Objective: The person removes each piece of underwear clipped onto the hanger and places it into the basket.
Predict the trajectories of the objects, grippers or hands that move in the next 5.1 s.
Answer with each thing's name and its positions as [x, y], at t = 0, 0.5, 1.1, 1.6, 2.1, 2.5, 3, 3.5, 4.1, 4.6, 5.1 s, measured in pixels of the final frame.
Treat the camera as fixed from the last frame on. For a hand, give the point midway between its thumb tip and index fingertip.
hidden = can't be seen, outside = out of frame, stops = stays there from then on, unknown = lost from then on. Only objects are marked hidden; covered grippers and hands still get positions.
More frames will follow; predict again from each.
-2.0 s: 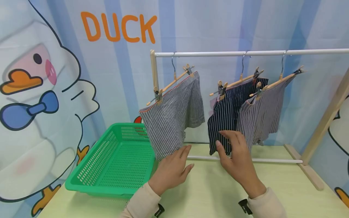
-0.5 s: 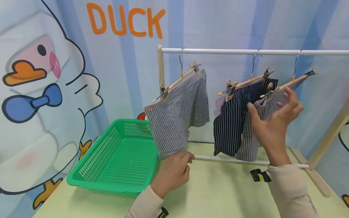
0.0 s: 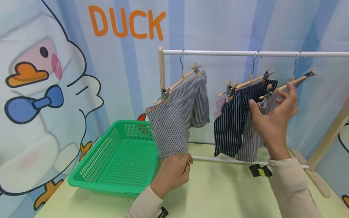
wooden clip hanger: [291, 84] [292, 83] [293, 84] [292, 82] [290, 80] [293, 77] [298, 84] [289, 96] [277, 111] [266, 120] [252, 123]
gray-purple striped boxer shorts: [258, 126] [260, 128] [264, 129] [266, 132] [262, 131] [262, 129] [262, 133] [259, 137] [261, 141] [256, 145] [248, 147]
left hand: [187, 159] [188, 160] [188, 162] [188, 160] [186, 158] [187, 157] [189, 150] [190, 147] [193, 144] [198, 143] [199, 144]
right hand: [261, 93] [261, 93] [262, 96] [266, 96] [266, 97] [267, 94] [265, 98] [256, 109] [243, 123] [231, 131] [218, 137]

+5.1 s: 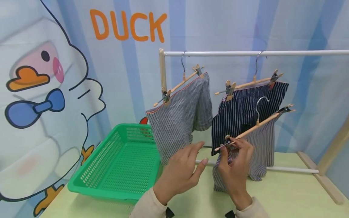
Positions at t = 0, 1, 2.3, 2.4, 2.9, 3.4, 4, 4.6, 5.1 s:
wooden clip hanger: [257, 126] [234, 132] [223, 135] [223, 136] [223, 138] [221, 142] [214, 140] [211, 140] [211, 141]
gray-purple striped boxer shorts: [255, 151] [240, 155] [216, 164] [217, 165] [216, 166] [216, 167] [212, 165] [208, 165] [208, 165]
left hand: [202, 148] [204, 147] [192, 143] [192, 143] [189, 142] [186, 142] [180, 138] [177, 136] [178, 136]
right hand: [222, 140] [202, 151] [232, 135] [236, 134] [244, 132] [250, 129] [249, 130] [244, 131] [243, 133]

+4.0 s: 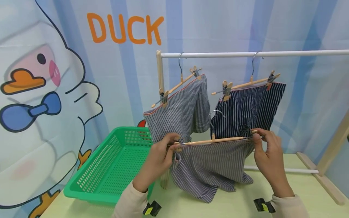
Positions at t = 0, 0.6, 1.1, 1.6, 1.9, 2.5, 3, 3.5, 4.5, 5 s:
wooden clip hanger: [213, 141] [210, 141] [210, 142] [208, 142] [208, 141] [209, 143] [209, 143] [208, 144] [210, 144] [211, 148]
gray-purple striped boxer shorts: [211, 167] [207, 166] [207, 166] [207, 166] [207, 167] [207, 169] [203, 178] [203, 182] stops
right hand: [247, 131] [243, 131] [242, 133] [241, 134] [241, 134] [241, 135] [241, 134] [240, 134] [226, 142] [224, 148]

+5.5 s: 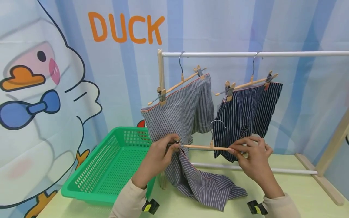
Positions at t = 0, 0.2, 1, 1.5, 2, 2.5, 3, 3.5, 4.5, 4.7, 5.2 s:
wooden clip hanger: [212, 148] [211, 148] [211, 148] [210, 147] [209, 147] [210, 148] [209, 147] [212, 146] [216, 145] [217, 145] [221, 145]
left hand: [178, 139] [179, 139] [179, 140] [178, 140] [178, 140] [178, 140] [177, 140] [180, 141] [183, 141] [184, 142] [187, 144]
right hand: [225, 147] [225, 147] [225, 146] [224, 145] [224, 145] [224, 145] [224, 145] [226, 144] [221, 142] stops

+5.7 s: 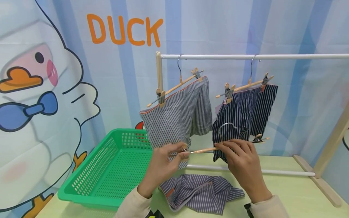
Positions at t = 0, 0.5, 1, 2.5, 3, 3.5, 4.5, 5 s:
wooden clip hanger: [221, 147] [222, 148] [225, 144] [269, 104] [288, 88] [294, 78] [289, 86] [284, 87]
left hand: [188, 147] [188, 144] [178, 138] [172, 154] stops
right hand: [218, 144] [221, 143] [224, 139] [262, 101] [271, 85] [278, 78] [275, 86] [272, 88]

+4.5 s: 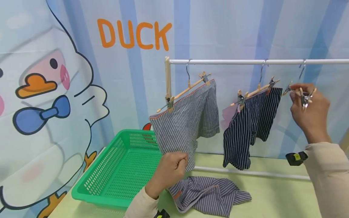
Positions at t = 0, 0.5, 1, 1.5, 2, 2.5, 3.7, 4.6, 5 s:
wooden clip hanger: [258, 91] [258, 91] [258, 91] [258, 91] [258, 91] [258, 91] [253, 91] [249, 90] [248, 90]
navy striped boxer shorts: [249, 124] [249, 124] [249, 124] [249, 124] [249, 124] [249, 124] [239, 127] [237, 129] [237, 136]
right hand: [284, 91] [281, 92] [280, 101] [262, 105] [254, 100] [252, 98] [242, 92] stops

